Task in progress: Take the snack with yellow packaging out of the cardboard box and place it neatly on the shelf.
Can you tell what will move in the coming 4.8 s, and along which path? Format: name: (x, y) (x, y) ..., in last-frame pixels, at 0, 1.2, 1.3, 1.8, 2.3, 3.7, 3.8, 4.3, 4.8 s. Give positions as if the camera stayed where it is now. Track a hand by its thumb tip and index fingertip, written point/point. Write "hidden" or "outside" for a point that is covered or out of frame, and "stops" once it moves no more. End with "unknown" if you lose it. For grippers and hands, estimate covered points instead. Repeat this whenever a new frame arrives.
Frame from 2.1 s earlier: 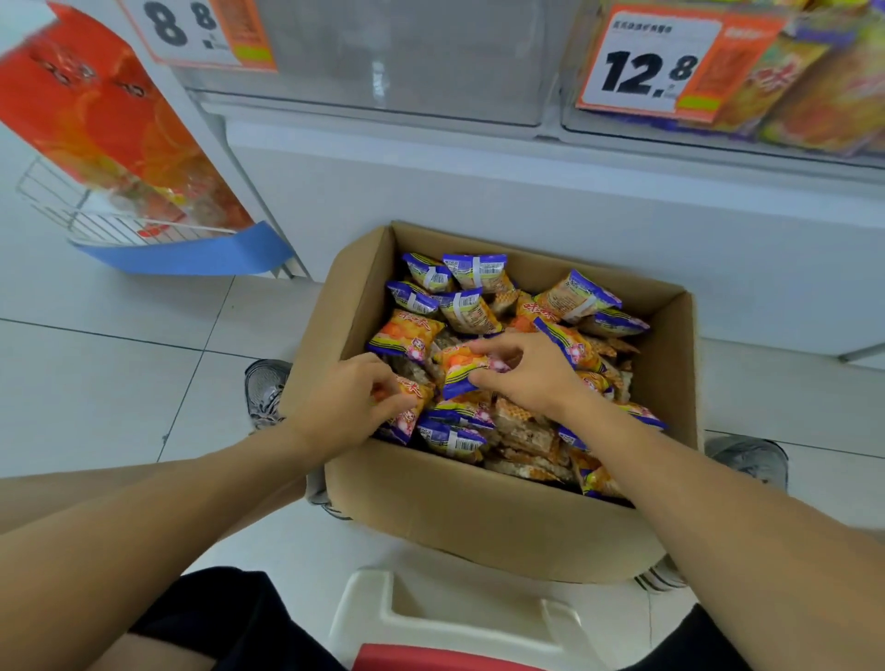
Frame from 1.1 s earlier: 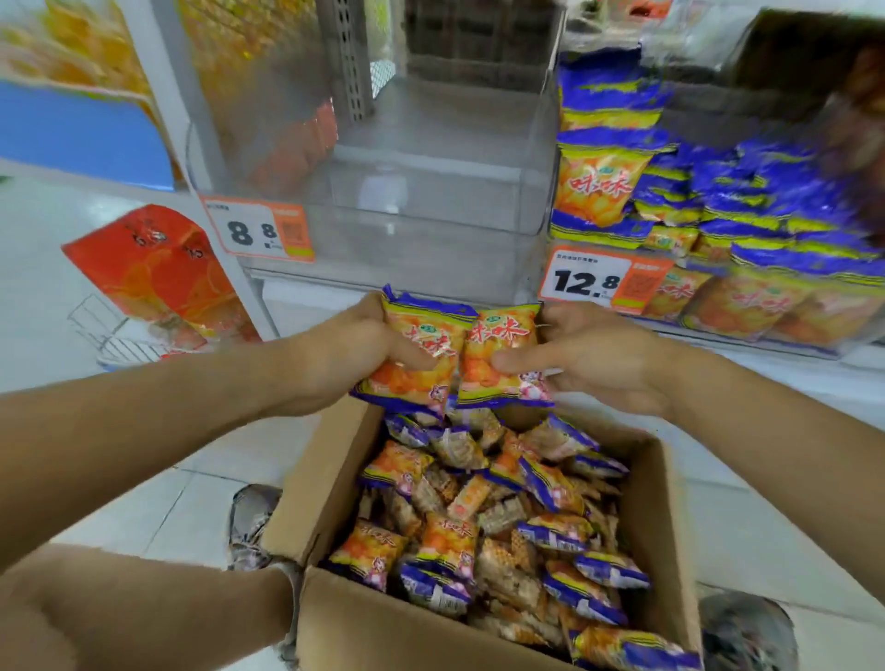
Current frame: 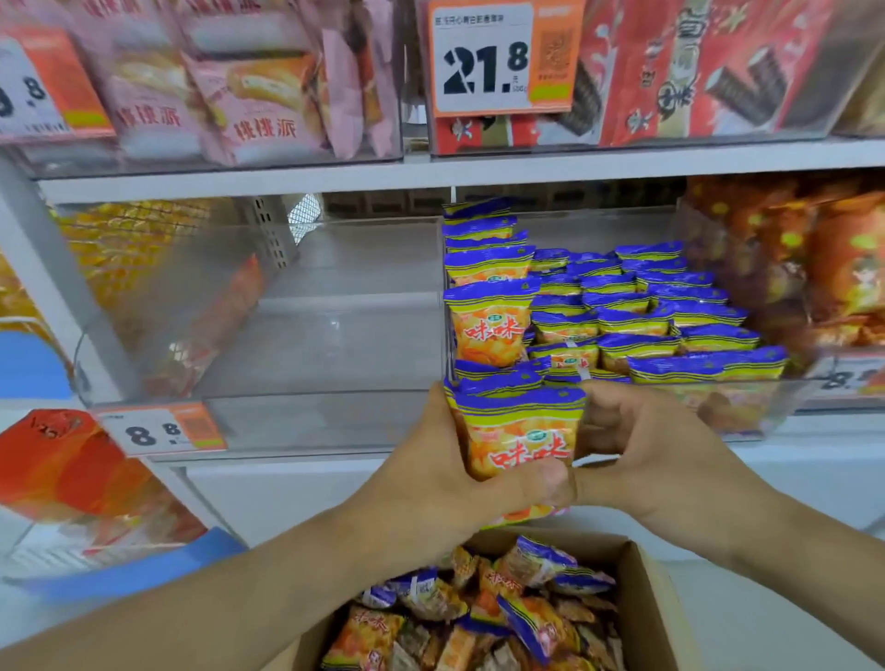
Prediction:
yellow snack packet with blue edges: (491, 390) (628, 252) (639, 229) hidden hidden hidden hidden hidden hidden
yellow snack packet with blue edges: (523, 450) (643, 319) (655, 286) (543, 235) (544, 235) (548, 241) stops
left hand: (550, 473)/(521, 389) (581, 392)/(518, 304) (560, 376)/(479, 280) (559, 397)/(483, 291) (553, 390)/(483, 287) (520, 552)/(519, 553) (488, 628)/(478, 615) outside outside
right hand: (531, 491)/(545, 431) (642, 367)/(620, 301) (650, 312)/(631, 264) (535, 251)/(542, 237) (548, 238)/(576, 204) (550, 569)/(547, 570) (552, 621)/(550, 629) outside outside/(551, 651)

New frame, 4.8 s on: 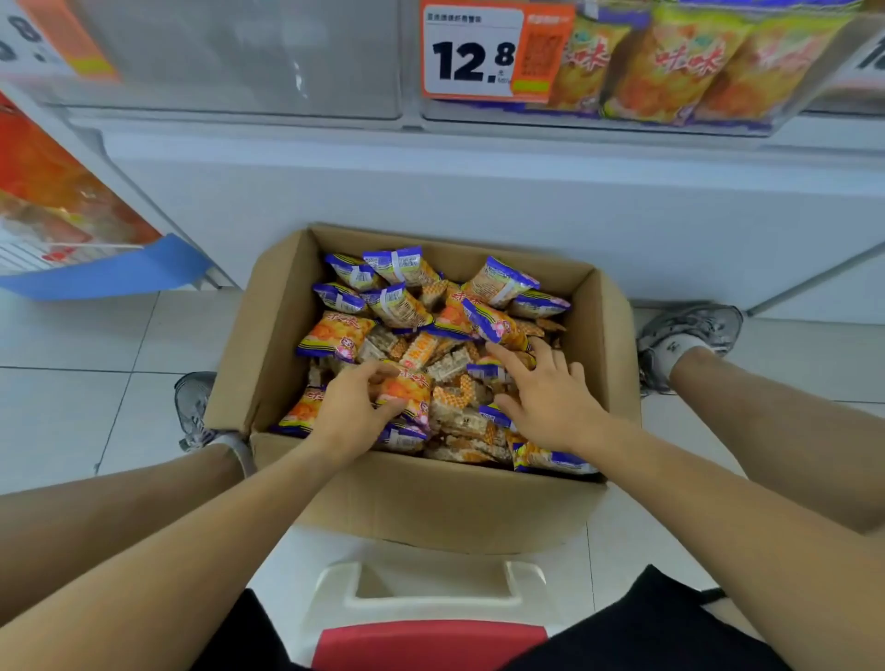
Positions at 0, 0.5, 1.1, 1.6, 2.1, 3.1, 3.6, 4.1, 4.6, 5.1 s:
yellow snack packet with blue edges: (407, 394) (436, 324) (406, 42) outside outside outside outside outside outside outside
yellow snack packet with blue edges: (491, 371) (510, 324) outside outside outside outside outside outside outside outside
left hand: (405, 400)/(398, 371) (422, 337)/(401, 298) (433, 135)/(418, 83) outside outside outside outside outside outside outside
right hand: (495, 392)/(492, 341) (515, 320)/(502, 304) (581, 17)/(548, 75) outside (462, 22)/outside outside outside outside outside outside

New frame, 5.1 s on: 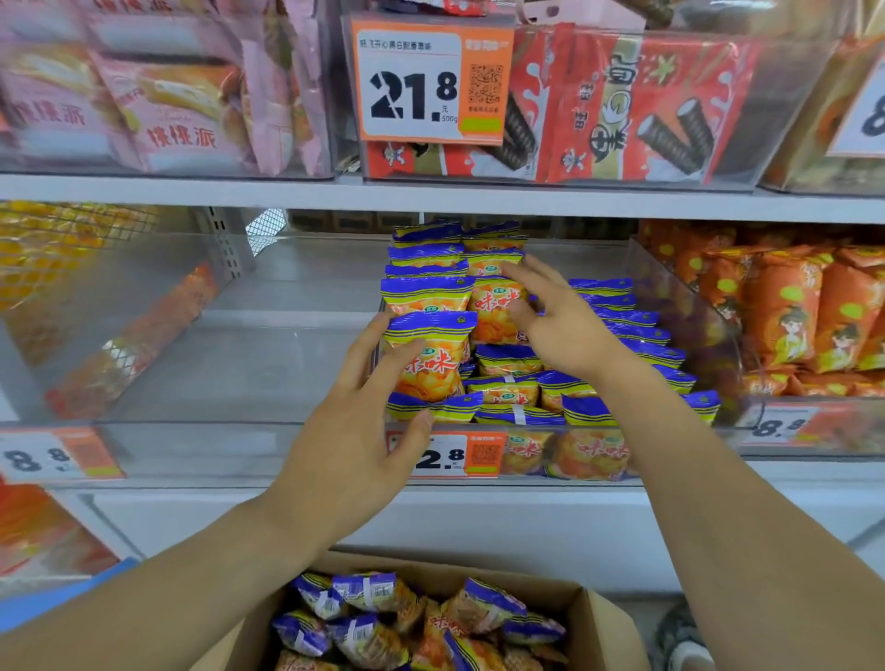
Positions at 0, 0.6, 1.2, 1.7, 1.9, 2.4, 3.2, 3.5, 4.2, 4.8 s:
yellow snack packet with blue edges: hidden outside outside outside outside outside outside outside (567, 646) (502, 550)
yellow snack packet with blue edges: hidden hidden outside outside outside (475, 641) (429, 628) (432, 633) (472, 601) (390, 541)
left hand: (434, 410)/(428, 342) (483, 474)/(497, 469) outside outside outside outside/(451, 663) (423, 644)/(396, 634) (454, 640)/(431, 647) (477, 591)/(490, 583) (409, 526)/(407, 496)
right hand: (510, 302)/(499, 261) (550, 487)/(540, 482) outside outside outside/(499, 654) outside outside outside/(556, 617) (577, 609)/(549, 533) (535, 530)/(515, 484)

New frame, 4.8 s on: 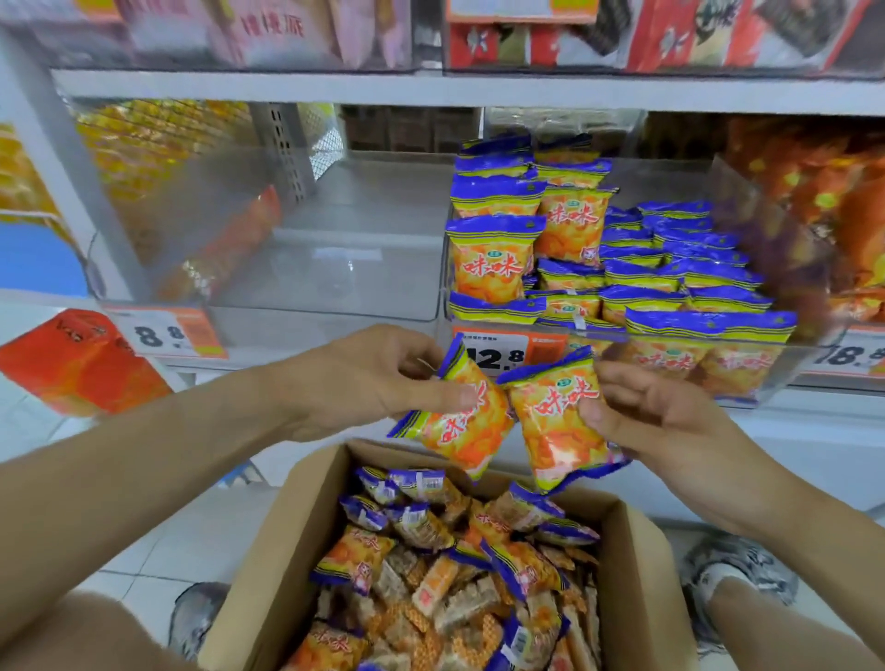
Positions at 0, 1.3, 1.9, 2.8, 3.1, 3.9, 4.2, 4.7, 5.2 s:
yellow snack packet with blue edges: (564, 418) (491, 411) (482, 387) (620, 313) (593, 247) (577, 274) (569, 269) (580, 266) (580, 266)
yellow snack packet with blue edges: (459, 412) (420, 405) (431, 340) (620, 228) (603, 188) (584, 209) stops
left hand: (477, 398)/(472, 383) (452, 417)/(447, 389) (502, 410)/(480, 333) (576, 322)/(548, 219) (502, 289)/(508, 222) (531, 296)/(516, 232) (529, 298)/(517, 233) (534, 301)/(524, 226) (518, 436)/(522, 431)
right hand: (590, 419)/(572, 383) (510, 401)/(493, 394) (514, 392)/(524, 365) (597, 365)/(642, 246) (588, 280)/(638, 185) (587, 264)/(588, 194) (561, 283)/(562, 217) (584, 270)/(619, 206) (552, 400)/(557, 385)

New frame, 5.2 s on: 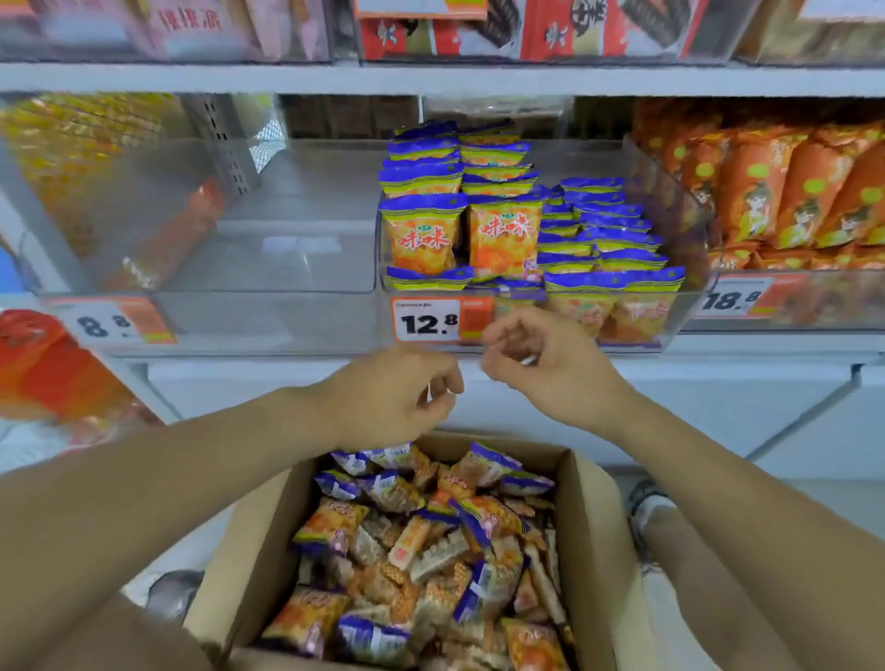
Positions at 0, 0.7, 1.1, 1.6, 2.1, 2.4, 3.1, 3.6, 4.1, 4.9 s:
yellow snack packet with blue edges: (373, 641) (390, 646) (393, 650) (423, 644) (406, 488) (273, 299) (297, 219) (314, 179) (384, 183) (561, 211)
yellow snack packet with blue edges: (489, 584) (482, 597) (502, 602) (494, 635) (483, 455) (430, 286) (450, 195) (425, 263) (432, 293) (540, 317)
left hand: (454, 391)/(459, 388) (414, 657)/(397, 636) (427, 663)/(420, 640) (418, 628)/(407, 595) (413, 518)/(401, 452) (331, 353)/(311, 265) (359, 269)/(365, 247) (440, 273)/(419, 231) (455, 289)/(442, 258) (539, 350)/(523, 277)
right hand: (480, 357)/(485, 344) (485, 610)/(491, 555) (507, 613)/(507, 588) (493, 631)/(505, 646) (492, 464)/(511, 437) (459, 321)/(487, 295) (482, 262)/(521, 199) (463, 315)/(482, 249) (479, 315)/(471, 248) (555, 356)/(552, 287)

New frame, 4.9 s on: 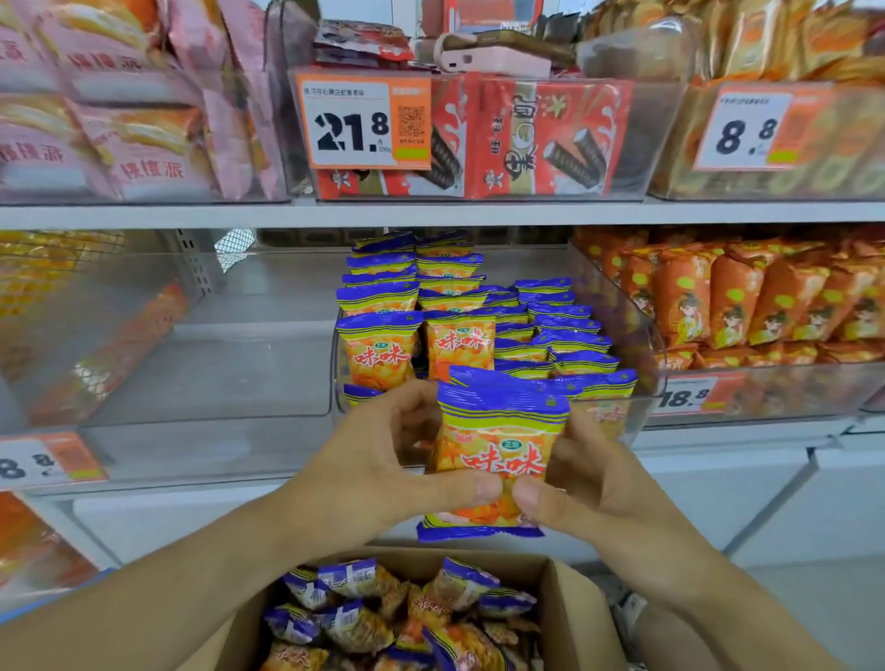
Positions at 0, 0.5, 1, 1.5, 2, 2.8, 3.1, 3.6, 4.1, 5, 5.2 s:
yellow snack packet with blue edges: (498, 380) (550, 342) (524, 239) hidden hidden hidden hidden hidden hidden hidden hidden
yellow snack packet with blue edges: (494, 459) (563, 414) (525, 276) (501, 269) (505, 280) (502, 283) (502, 283) hidden hidden hidden hidden
left hand: (496, 490)/(479, 402) (558, 455)/(523, 358) (439, 401)/(396, 328) (444, 399)/(434, 353) (426, 447)/(435, 440) (432, 442)/(436, 433) (480, 466)/(476, 469) outside outside outside outside/(396, 663)
right hand: (514, 493)/(508, 410) (554, 432)/(559, 373) (508, 280)/(528, 260) (496, 266)/(505, 255) (508, 296)/(515, 249) (524, 291)/(549, 242) (569, 384)/(562, 355) outside outside outside outside

